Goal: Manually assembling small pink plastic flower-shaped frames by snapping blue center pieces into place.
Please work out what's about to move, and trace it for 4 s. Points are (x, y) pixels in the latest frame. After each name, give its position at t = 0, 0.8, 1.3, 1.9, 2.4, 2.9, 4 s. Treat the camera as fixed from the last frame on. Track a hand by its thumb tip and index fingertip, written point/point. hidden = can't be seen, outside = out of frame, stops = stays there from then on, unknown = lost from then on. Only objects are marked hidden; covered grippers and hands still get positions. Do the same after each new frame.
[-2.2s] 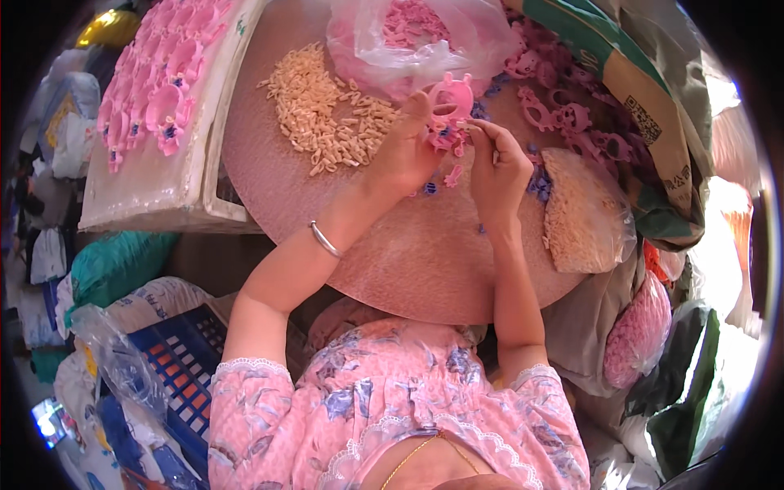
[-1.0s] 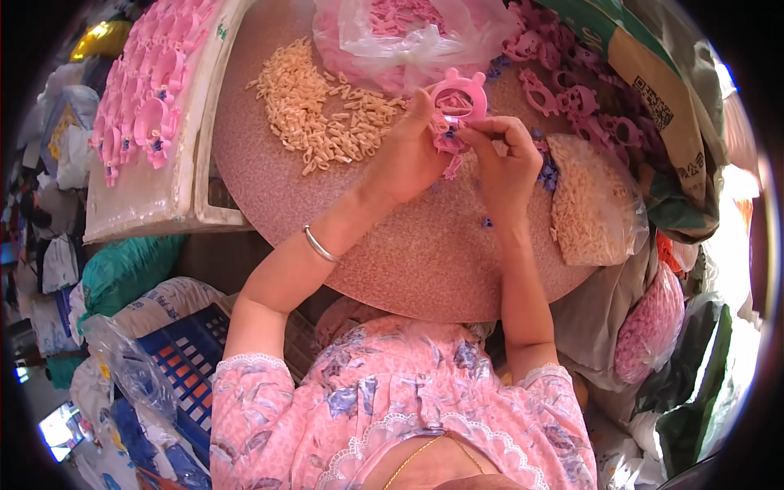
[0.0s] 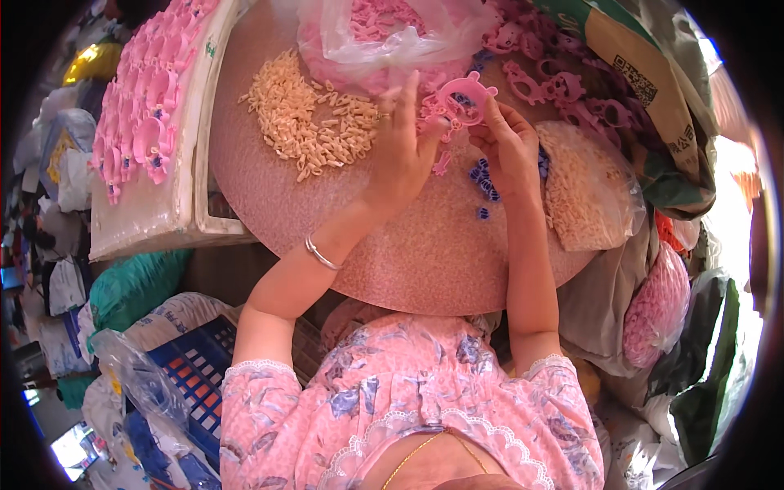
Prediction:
pink plastic ring frame: (461, 103) (411, 80) (423, 87) (432, 92) (442, 92) (450, 105) (451, 104)
small pink plastic piece: hidden hidden (475, 102) (457, 105) (454, 115) (460, 122) (458, 123)
left hand: (444, 114)/(428, 81) (391, 79)/(407, 82) (398, 83)/(416, 89) (413, 92)/(434, 93) (427, 97)/(444, 96) (439, 112)/(446, 102) (446, 128)/(452, 112)
right hand: (489, 100)/(478, 104) (450, 135)/(453, 127) (489, 109)/(485, 107) (466, 118)/(459, 103) (459, 122)/(460, 109) (460, 126)/(472, 113) (465, 129)/(474, 121)

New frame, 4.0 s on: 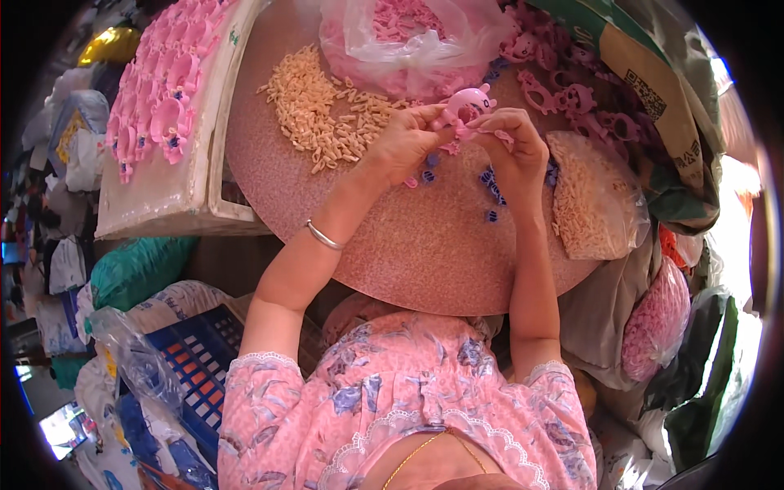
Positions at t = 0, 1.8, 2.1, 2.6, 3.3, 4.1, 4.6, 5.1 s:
pink plastic ring frame: (466, 108) (443, 72) (159, 74) (112, 135) hidden hidden hidden hidden
pink plastic ring frame: (534, 91) (534, 91) (534, 91) (534, 91) (534, 91) (534, 91) (533, 93) (473, 84)
left hand: (460, 130)/(466, 116) (428, 91)/(442, 83) (156, 95)/(165, 84) (114, 143)/(109, 144) (108, 164)/(99, 147) (462, 110)/(489, 94) (447, 127)/(467, 116) (451, 92)/(471, 88)
right hand: (478, 133)/(487, 125) (538, 113)/(563, 92) (529, 107)/(539, 90) (505, 115)/(503, 110) (513, 123)/(512, 113) (584, 122)/(584, 113) (545, 128)/(547, 102) (484, 126)/(484, 105)

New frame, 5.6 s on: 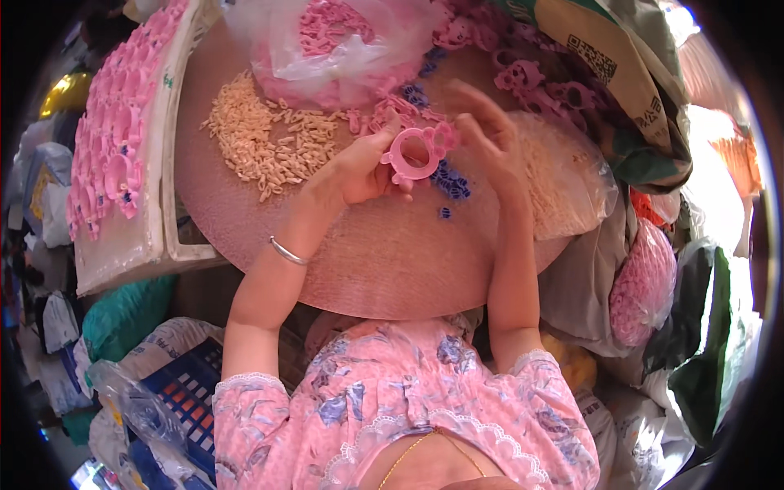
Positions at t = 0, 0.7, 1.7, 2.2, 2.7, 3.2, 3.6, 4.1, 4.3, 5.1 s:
pink plastic ring frame: (416, 151) (408, 120) (406, 118) (407, 121) (364, 93) (294, 72) (301, 64) (318, 64) (326, 70) (377, 94)
small blue center piece: hidden hidden (398, 139) (379, 126) (362, 115) (298, 88) (304, 85) (318, 86) (327, 93) (370, 118)
small beige plastic piece: hidden hidden hidden hidden hidden hidden hidden hidden (346, 118) (420, 98)
left hand: (386, 108)/(425, 142) (390, 102)/(416, 98) (380, 98)/(409, 86) (381, 98)/(416, 93) (331, 83)/(372, 78) (263, 73)/(303, 53) (260, 73)/(299, 52) (277, 66)/(318, 53) (286, 71)/(326, 60) (340, 77)/(386, 76)
right hand: (466, 109)/(460, 84) (407, 131)/(405, 129) (413, 140)/(408, 128) (412, 144)/(402, 132) (479, 125)/(478, 117) (389, 157)/(383, 146) (347, 168)/(335, 152) (349, 160)/(345, 149) (363, 141)/(355, 132) (433, 99)/(427, 95)

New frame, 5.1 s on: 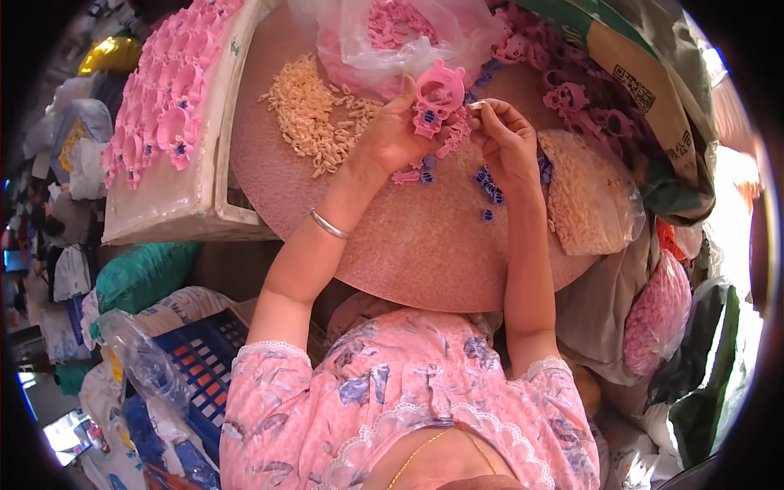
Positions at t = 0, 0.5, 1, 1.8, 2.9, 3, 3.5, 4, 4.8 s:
pink plastic ring frame: (437, 96) (433, 99) (445, 104) (446, 104) (436, 94) (437, 96) (440, 92) (418, 97) (428, 95)
small beige plastic piece: (477, 105) (474, 103) (450, 114) (447, 114) (445, 98) (436, 106) hidden hidden hidden
clear bag of beige pieces: (592, 196) (592, 196) (592, 196) (592, 196) (592, 196) (592, 196) (592, 196) (575, 196) (586, 203)
left hand: (406, 74)/(447, 80) (402, 78)/(442, 83) (416, 84)/(448, 89) (417, 83)/(455, 89) (407, 79)/(445, 74) (406, 80)/(445, 76) (408, 87)/(446, 84) (389, 84)/(424, 81) (398, 83)/(431, 81)
right hand: (488, 108)/(483, 103) (487, 110)/(485, 104) (465, 121)/(457, 117) (458, 122)/(457, 112) (455, 116)/(454, 97) (451, 119)/(446, 102) (443, 120)/(441, 105) (619, 186)/(619, 176) (575, 153)/(572, 144)

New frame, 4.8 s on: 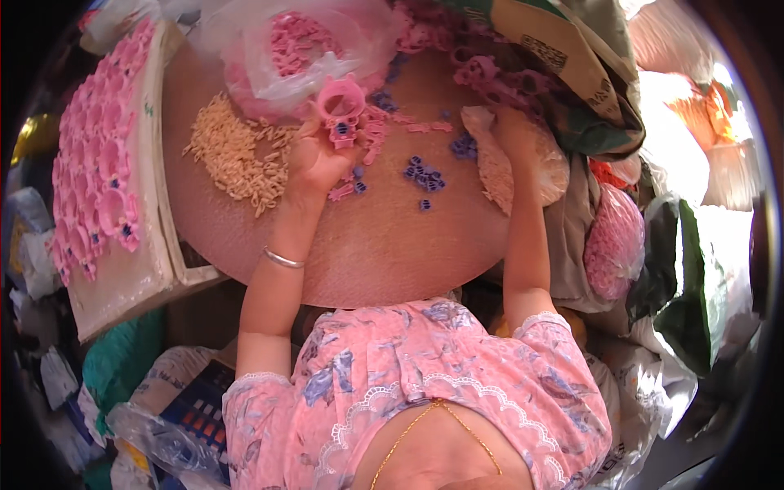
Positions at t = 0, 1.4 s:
right hand: (493, 119)/(489, 110) (417, 135)/(419, 129)

